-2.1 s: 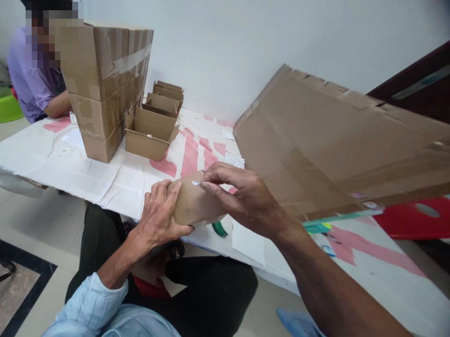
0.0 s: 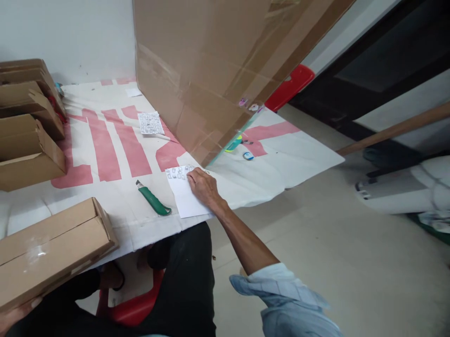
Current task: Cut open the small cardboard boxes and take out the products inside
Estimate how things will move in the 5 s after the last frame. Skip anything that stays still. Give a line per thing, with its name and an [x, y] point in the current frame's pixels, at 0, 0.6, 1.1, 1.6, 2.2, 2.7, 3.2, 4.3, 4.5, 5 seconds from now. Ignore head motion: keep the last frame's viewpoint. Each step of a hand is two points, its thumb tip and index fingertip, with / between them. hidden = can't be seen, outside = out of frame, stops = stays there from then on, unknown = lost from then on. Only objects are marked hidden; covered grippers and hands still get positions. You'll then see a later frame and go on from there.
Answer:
small cardboard box: hidden hidden [58, 252] [69, 261] [65, 274] [68, 273] [70, 273] [69, 274] [64, 278] [58, 284]
green utility knife: [154, 199] [154, 199] [154, 199] [152, 208] [154, 199] [121, 216] [82, 243] [111, 241] [111, 241] hidden
right hand: [189, 177]/[186, 179] [191, 181]/[183, 180] [196, 189]/[189, 187] [141, 226]/[138, 222] [152, 212]/[152, 206] [105, 240]/[111, 231] [56, 275]/[66, 267] [129, 215]/[130, 206] [93, 239]/[85, 230] [69, 262]/[66, 260]

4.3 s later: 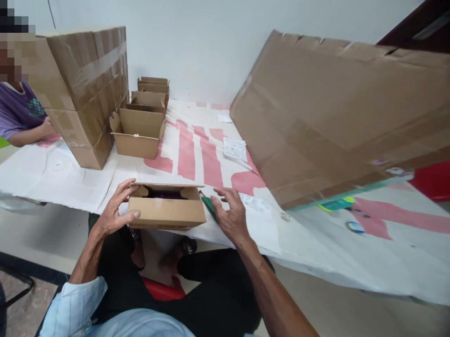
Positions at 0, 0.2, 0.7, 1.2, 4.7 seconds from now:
small cardboard box: [167, 207] [166, 206] [162, 207] [162, 207] [157, 198]
left hand: [138, 213]/[140, 189] [138, 213]/[140, 194] [139, 214]/[136, 205] [139, 214]/[138, 204] [135, 202]/[136, 192]
right hand: [212, 197]/[211, 192] [194, 194]/[191, 186] [174, 199]/[172, 196] [169, 190]/[170, 198] [303, 201]/[298, 208]

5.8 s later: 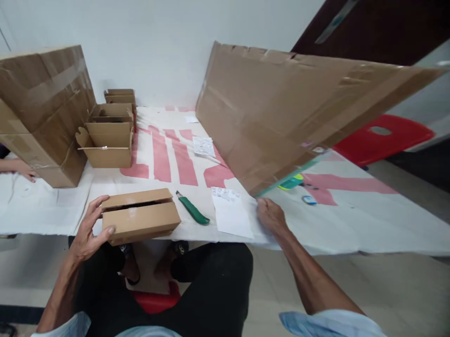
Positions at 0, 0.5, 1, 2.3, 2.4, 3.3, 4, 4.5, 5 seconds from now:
small cardboard box: [139, 216] [140, 219] [139, 219] [136, 224] [138, 224] [140, 223] [138, 225] stops
left hand: [112, 224]/[113, 210] [113, 231]/[113, 219] [115, 232]/[111, 200] [110, 247]/[109, 196] [114, 251]/[109, 195] stops

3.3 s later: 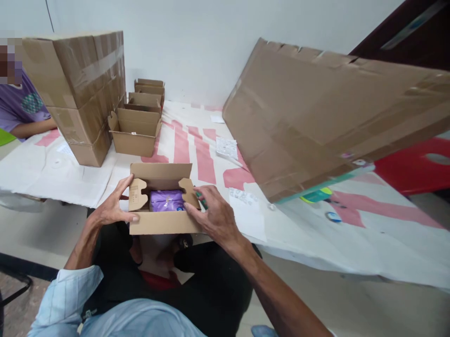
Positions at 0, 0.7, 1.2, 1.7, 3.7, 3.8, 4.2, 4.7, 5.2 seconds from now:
purple product pack: [167, 201] [157, 202] [158, 201] hidden [154, 140] [155, 141] [153, 151] [158, 123] [167, 120]
left hand: [139, 218]/[134, 174] [139, 217]/[134, 174] [139, 219]/[134, 175] [139, 219]/[134, 176] [145, 137]/[144, 141] [145, 138]/[145, 143] [144, 147]/[143, 156] [137, 115]/[145, 122] [155, 139]/[146, 104]
right hand: [189, 200]/[191, 191] [164, 194]/[161, 197] [169, 199]/[166, 198] unknown

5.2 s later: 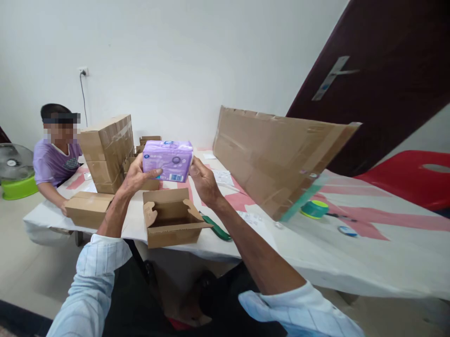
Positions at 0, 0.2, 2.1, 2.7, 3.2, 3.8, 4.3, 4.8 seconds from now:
small cardboard box: [174, 219] [174, 219] hidden [152, 188] [148, 188] stops
purple product pack: [167, 161] [145, 153] hidden hidden hidden hidden hidden hidden
left hand: [162, 170]/[156, 154] [144, 164]/[132, 151] [157, 222]/[154, 222] [160, 203]/[156, 213] [155, 203]/[151, 214] stops
right hand: [190, 164]/[181, 152] [183, 192]/[186, 184] unknown

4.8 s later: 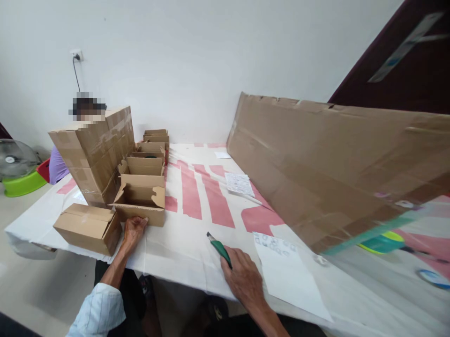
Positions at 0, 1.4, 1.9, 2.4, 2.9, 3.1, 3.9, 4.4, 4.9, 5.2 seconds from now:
small cardboard box: [141, 201] [149, 181] [149, 172] [149, 168] [145, 173] stops
green utility knife: [221, 249] [222, 250] [223, 250] [223, 250] [220, 250] [221, 253] [221, 252] [222, 252] [218, 253] [220, 263]
small cardboard box: [89, 228] [89, 228] [89, 228] [89, 228] [89, 228] [89, 228] [94, 230] [149, 247] [156, 247] [166, 248]
left hand: [147, 217]/[145, 228] [154, 193]/[151, 201] [154, 183]/[152, 187] [154, 177]/[152, 177] [172, 189]/[169, 187] [184, 213]/[180, 203] [73, 218]/[73, 215] [122, 253]/[121, 230] [129, 274]/[131, 229] [140, 276]/[133, 229]
right hand: [225, 256]/[221, 249] [226, 257]/[224, 249] [227, 257]/[224, 249] [227, 257]/[224, 249] [225, 257]/[222, 250] [225, 257]/[222, 251] [224, 258]/[223, 251] [225, 259]/[223, 250] [218, 256]/[218, 252] [214, 242]/[207, 236]

